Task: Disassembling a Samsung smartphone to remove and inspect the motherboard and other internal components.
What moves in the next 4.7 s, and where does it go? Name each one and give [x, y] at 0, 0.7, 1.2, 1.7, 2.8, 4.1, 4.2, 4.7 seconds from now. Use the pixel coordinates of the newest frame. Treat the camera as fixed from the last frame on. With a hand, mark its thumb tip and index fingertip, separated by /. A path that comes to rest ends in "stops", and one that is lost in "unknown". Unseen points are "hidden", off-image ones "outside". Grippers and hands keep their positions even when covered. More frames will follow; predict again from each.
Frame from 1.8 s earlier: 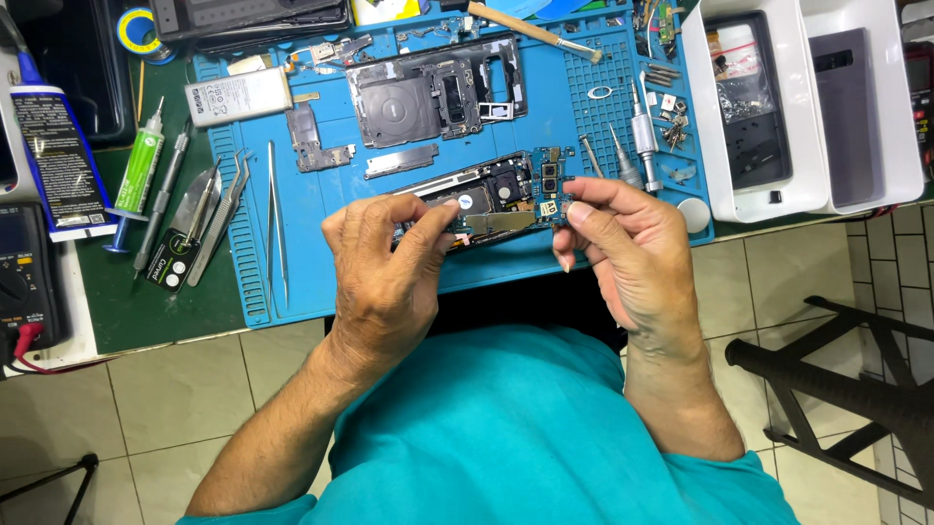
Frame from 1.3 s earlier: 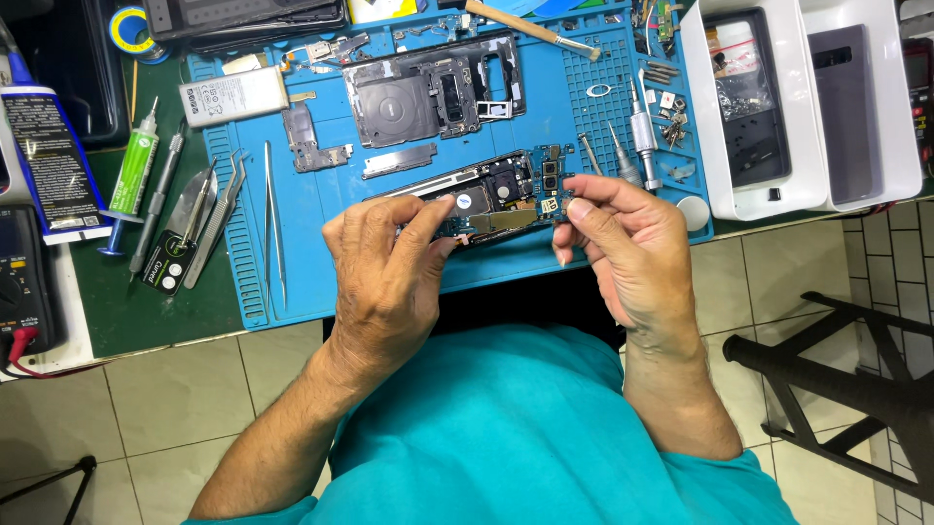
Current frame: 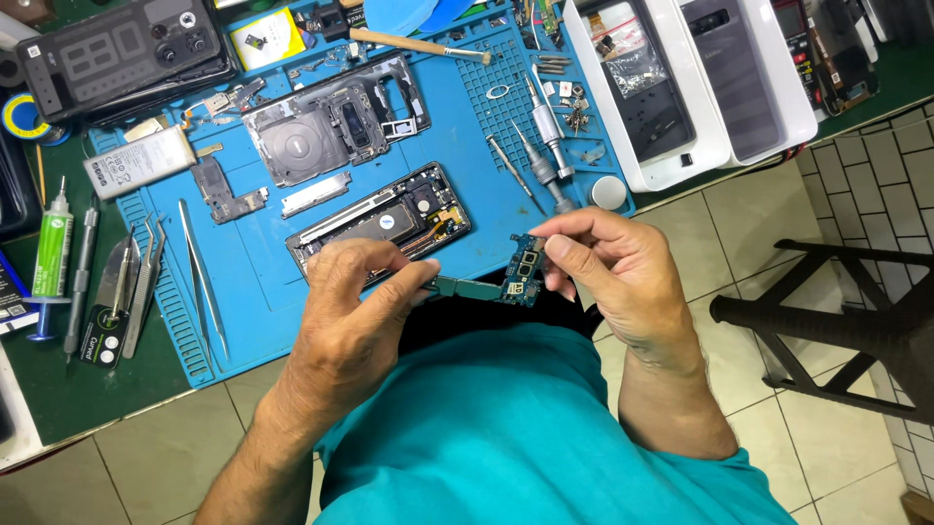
blue phone motherboard: [505, 286] [525, 286] [541, 233] [534, 199] [536, 202] [525, 196] stops
purple-grey Samsung back cover: [731, 77] [731, 77] [731, 77] [731, 77] [781, 44] [836, 46] [840, 49] [846, 52]
left hand: [414, 280]/[428, 263] [460, 295]/[460, 270] [480, 255]/[479, 233] [480, 233]/[479, 211] [482, 239]/[479, 213] [479, 232]/[475, 207] stops
right hand: [548, 246]/[534, 231] [556, 236]/[546, 228] [713, 128]/[702, 109] outside [829, 0]/[865, 14] [794, 18]/outside [808, 1]/outside outside

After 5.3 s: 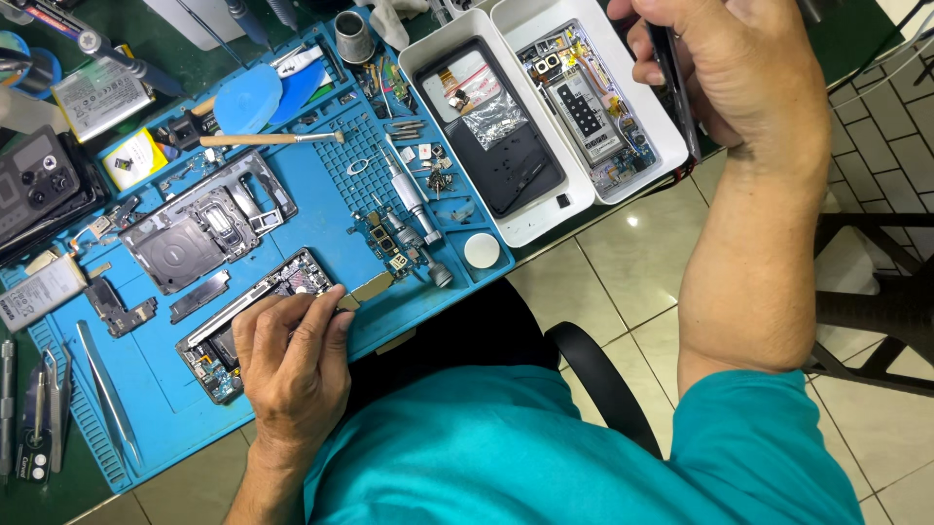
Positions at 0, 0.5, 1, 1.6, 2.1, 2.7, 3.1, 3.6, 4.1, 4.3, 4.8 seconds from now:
blue phone motherboard: [388, 264] [389, 264] [390, 264] [390, 263] [387, 263] [391, 261] [384, 254] [389, 262] [382, 280] [379, 283] [376, 285]
purple-grey Samsung back cover: [673, 76] [668, 74] [664, 76] [659, 76] [655, 83] [660, 86] [681, 87] [674, 85] [647, 92] [629, 108] [604, 120]
left hand: [345, 309]/[332, 288] [346, 308]/[333, 287] [344, 309]/[336, 288] [344, 310]/[334, 290] [344, 310]/[333, 290] [349, 309]/[338, 287] [345, 304]/[337, 286] [345, 307]/[335, 288] [332, 324]/[322, 303] [331, 328]/[320, 308] [327, 330]/[315, 310]
right hand: outside outside [620, 6]/outside [615, 6]/[626, 7] [607, 11]/[603, 28] [616, 13]/[607, 29] [644, 6]/[601, 43] [634, 5]/[592, 47] [591, 20]/[580, 51] [577, 39]/[602, 52] [540, 56]/[556, 44]

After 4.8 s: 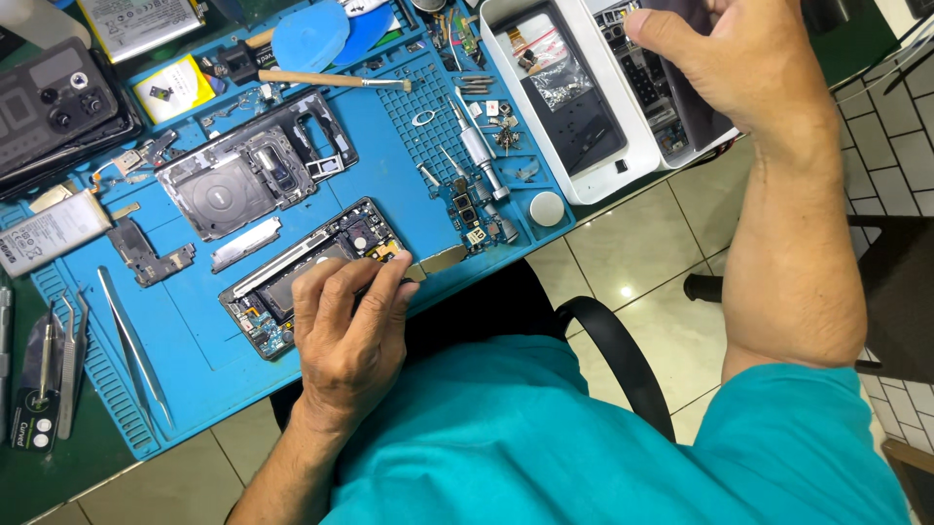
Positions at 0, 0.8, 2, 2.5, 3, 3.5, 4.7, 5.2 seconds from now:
blue phone motherboard: [463, 233] [459, 233] [453, 227] [446, 225] [444, 224] [444, 229] [338, 274] [332, 277]
purple-grey Samsung back cover: [692, 85] [711, 73] hidden hidden hidden [598, 77] stops
left hand: [408, 278]/[399, 256] [407, 279]/[398, 257] [404, 272]/[390, 253] [401, 272]/[387, 251] [399, 270]/[388, 251] [391, 275]/[381, 258] [286, 328]/[272, 308] [278, 331]/[268, 313]
right hand: [633, 18]/[649, 8] [668, 0]/[673, 12] unknown

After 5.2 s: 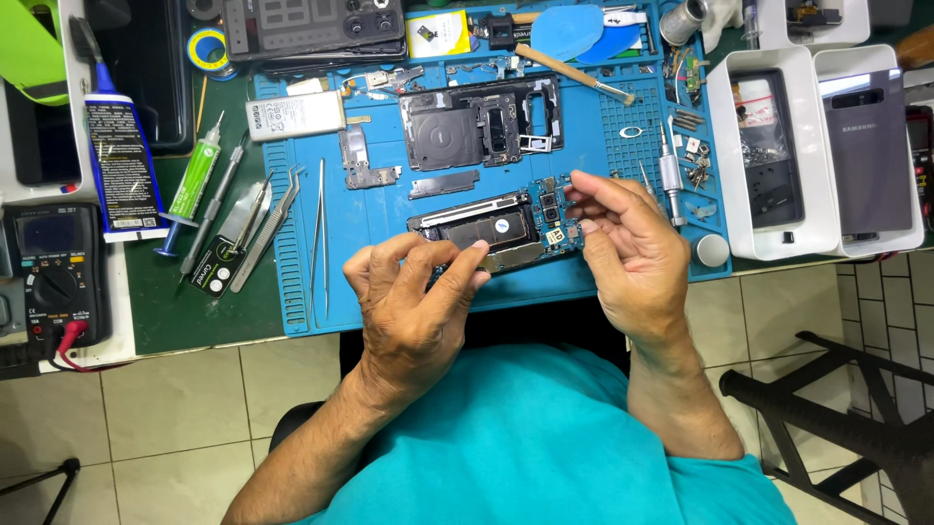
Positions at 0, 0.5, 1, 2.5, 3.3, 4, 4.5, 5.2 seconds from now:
blue phone motherboard: [539, 239] [532, 242] [533, 239] [533, 205] [547, 248] stops
left hand: [481, 268]/[483, 249] [477, 270]/[478, 252] [471, 266]/[474, 248] [457, 242]/[471, 225] [499, 266]/[490, 252] [464, 255]/[490, 245] [473, 254]/[493, 246] [493, 261]/[501, 247]
right hand: [586, 217]/[578, 176] [580, 220]/[571, 176] [576, 221]/[571, 182] [587, 208]/[593, 199] [596, 215]/[586, 187] stops

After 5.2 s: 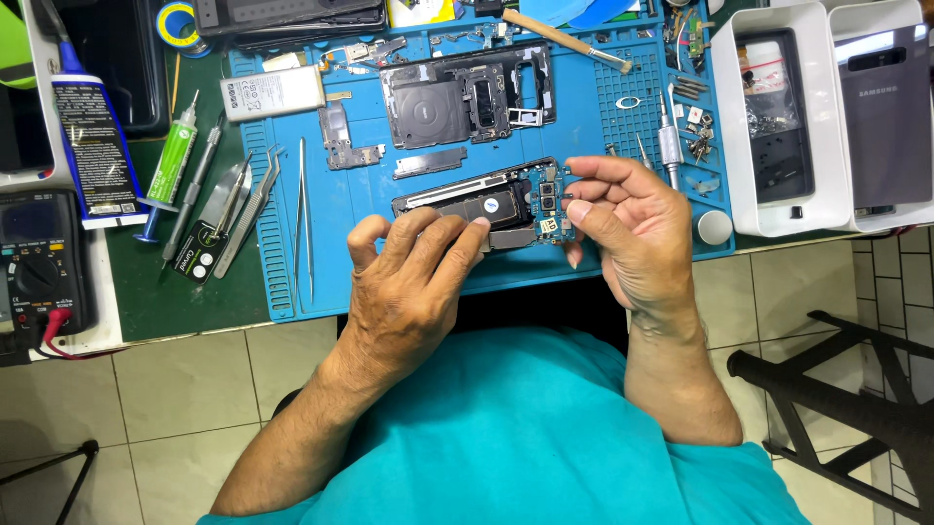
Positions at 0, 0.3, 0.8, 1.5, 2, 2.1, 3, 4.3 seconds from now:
blue phone motherboard: [536, 225] [534, 227] [532, 217] [492, 186] [488, 187] [495, 191] [521, 232] [491, 199]
left hand: [478, 241]/[486, 227] [497, 246]/[503, 227] [503, 239]/[511, 216] [454, 197]/[469, 193] [451, 200]/[470, 197] [462, 210]/[479, 200] [502, 262]/[502, 237] [447, 204]/[467, 189]
right hand: [571, 204]/[575, 166] [570, 206]/[576, 167] [574, 197]/[576, 161] [536, 204]/[537, 195] [526, 209]/[525, 197] [528, 207]/[526, 196] [558, 216]/[555, 200] [538, 218]/[536, 211]

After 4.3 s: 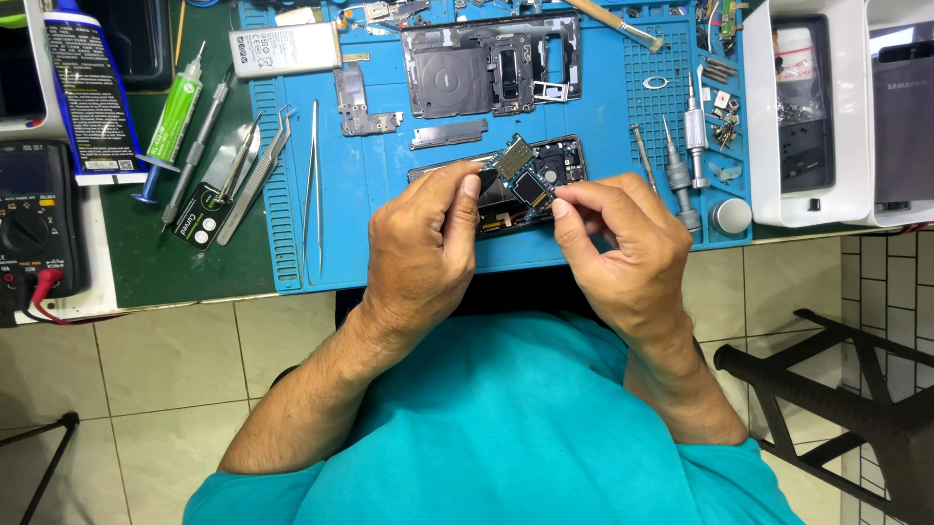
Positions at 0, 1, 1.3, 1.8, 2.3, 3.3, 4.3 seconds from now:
blue phone motherboard: [514, 172] [505, 167] [498, 164] [492, 156] [489, 152] [489, 156] [496, 160]
left hand: [470, 174]/[491, 160] [461, 184]/[483, 161] [453, 178]/[475, 163] [445, 164]/[470, 158] [440, 162]/[465, 157] [440, 168]/[465, 161] [452, 194]/[471, 164]
right hand: [560, 196]/[559, 188] [574, 200]/[551, 184] [575, 205]/[548, 185] [589, 204]/[540, 184] [592, 201]/[536, 184] [546, 195]/[541, 186] [567, 201]/[541, 171]

